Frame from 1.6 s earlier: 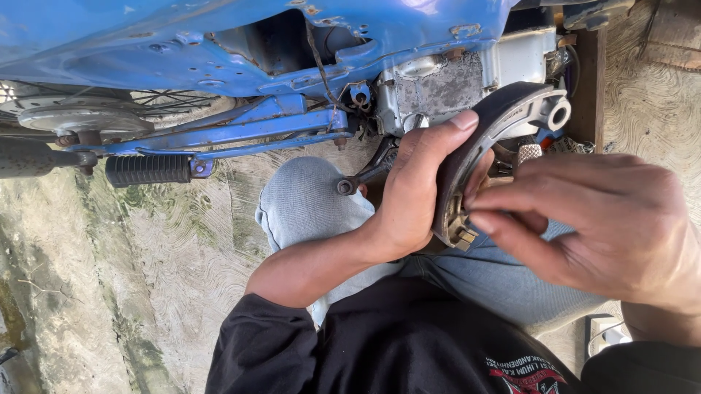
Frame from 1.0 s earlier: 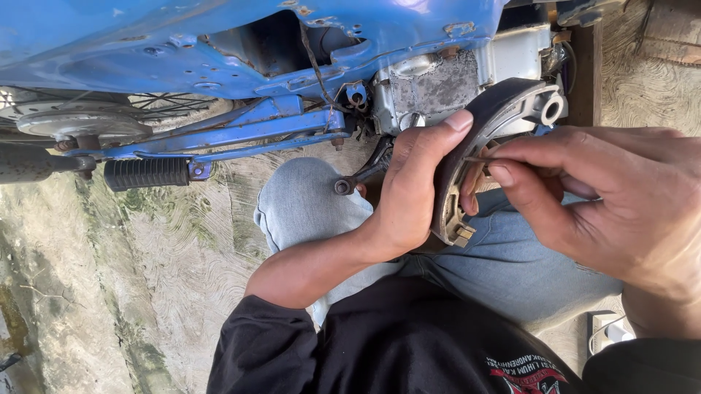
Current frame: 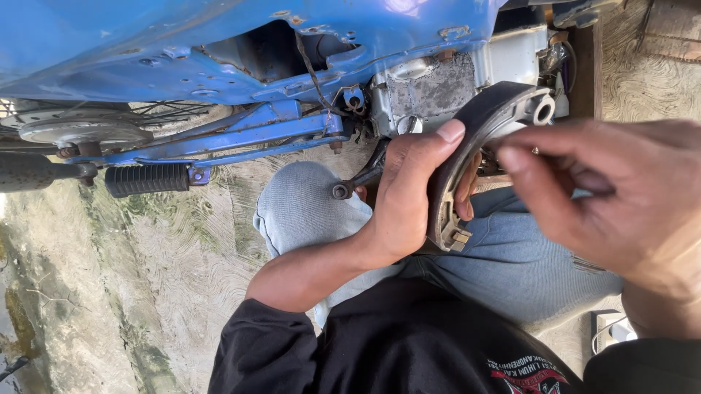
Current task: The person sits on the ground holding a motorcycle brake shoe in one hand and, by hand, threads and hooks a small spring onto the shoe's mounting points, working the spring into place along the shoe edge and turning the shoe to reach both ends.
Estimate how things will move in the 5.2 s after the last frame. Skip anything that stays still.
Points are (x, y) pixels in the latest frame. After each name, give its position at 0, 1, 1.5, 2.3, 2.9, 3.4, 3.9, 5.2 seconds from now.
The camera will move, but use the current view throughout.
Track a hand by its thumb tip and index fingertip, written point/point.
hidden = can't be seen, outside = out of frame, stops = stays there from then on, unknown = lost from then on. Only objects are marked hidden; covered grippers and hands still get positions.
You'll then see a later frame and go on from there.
small thin metal spring pin: (497, 144) (495, 144) (503, 122) (547, 89) (538, 103) (488, 143) (472, 167) (458, 206)
left hand: (446, 130)/(471, 181) (440, 137)/(469, 185) (440, 136)/(461, 192) (435, 139)/(462, 189) (436, 146)/(478, 174) (436, 142)/(465, 188) (435, 142)/(465, 182) (442, 141)/(458, 193)
right hand: (516, 145)/(519, 148) (509, 143)/(519, 144) (521, 123)/(529, 125) (555, 103)/(568, 98) (540, 117)/(556, 118) (497, 146)/(511, 149) (485, 170)/(493, 172) (467, 206)/(480, 200)

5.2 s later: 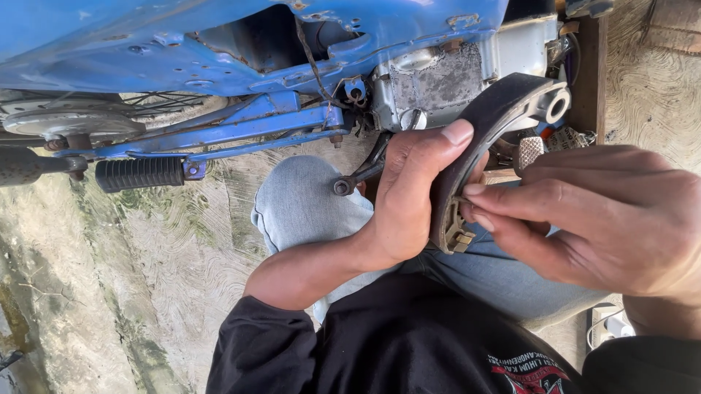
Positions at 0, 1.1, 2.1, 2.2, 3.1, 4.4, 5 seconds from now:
curved motorcycle brake shoe: (473, 141) (472, 141) (467, 137) (469, 137) (462, 131) (467, 136) (469, 139)
small thin metal spring pin: (464, 200) (453, 235) (453, 236) (455, 233) (443, 233) (450, 228) (451, 221)
left hand: (451, 132)/(466, 187) (452, 128)/(463, 192) (446, 126)/(468, 177) (448, 125)/(468, 185) (439, 115)/(460, 178) (445, 119)/(465, 179) (447, 122)/(466, 177)
right hand: (474, 201)/(488, 195) (475, 242)/(466, 229) (470, 233)/(466, 225) (471, 229)/(474, 223) (461, 230)/(465, 219) (467, 226)/(467, 218) (470, 213)/(469, 208)

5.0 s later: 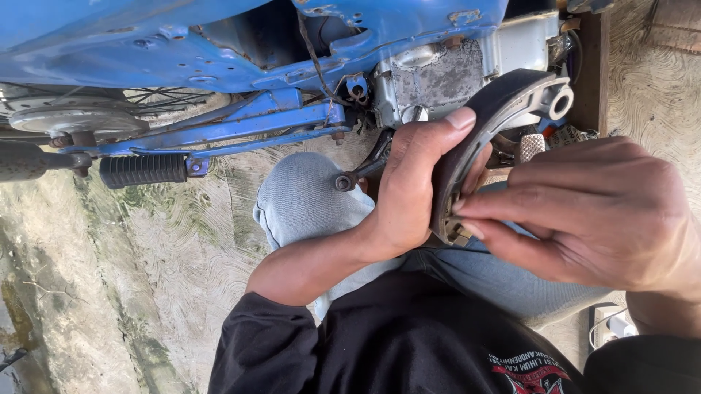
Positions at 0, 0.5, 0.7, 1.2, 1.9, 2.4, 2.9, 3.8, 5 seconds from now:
curved motorcycle brake shoe: (475, 135) (482, 134) (482, 136) (482, 135) (490, 142) stops
small thin metal spring pin: (456, 218) (460, 200) (464, 184) (471, 181) (476, 186) (487, 165) (505, 146) (483, 173) (470, 191)
left hand: (452, 117)/(472, 173) (457, 118)/(468, 177) (460, 120)/(484, 168) (458, 121)/(481, 171) (470, 129)/(492, 175) (468, 128)/(487, 182) (467, 122)/(477, 184) (468, 126)/(493, 170) (467, 125)/(486, 175)
right hand: (474, 210)/(474, 205) (482, 192)/(482, 185) (481, 176)/(483, 173) (489, 174)/(501, 167) (488, 181)/(498, 178) (503, 164)/(512, 156) (519, 141)/(532, 134) (498, 168)/(508, 167) (480, 186)/(495, 182)

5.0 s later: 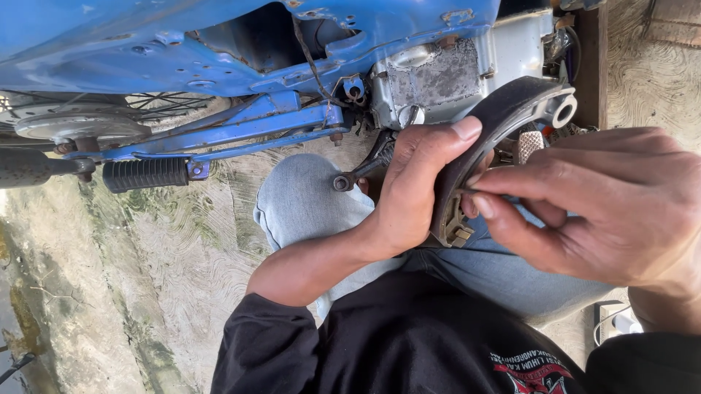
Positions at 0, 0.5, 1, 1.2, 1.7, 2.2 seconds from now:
small thin metal spring pin: (466, 192) (459, 204) (456, 213) (455, 215) (452, 220) (451, 223)
right hand: (476, 187)/(490, 182) (481, 197)/(479, 194) (474, 201)/(481, 203) (473, 200)/(478, 207) (465, 213)/(478, 212) (467, 216)/(476, 213)

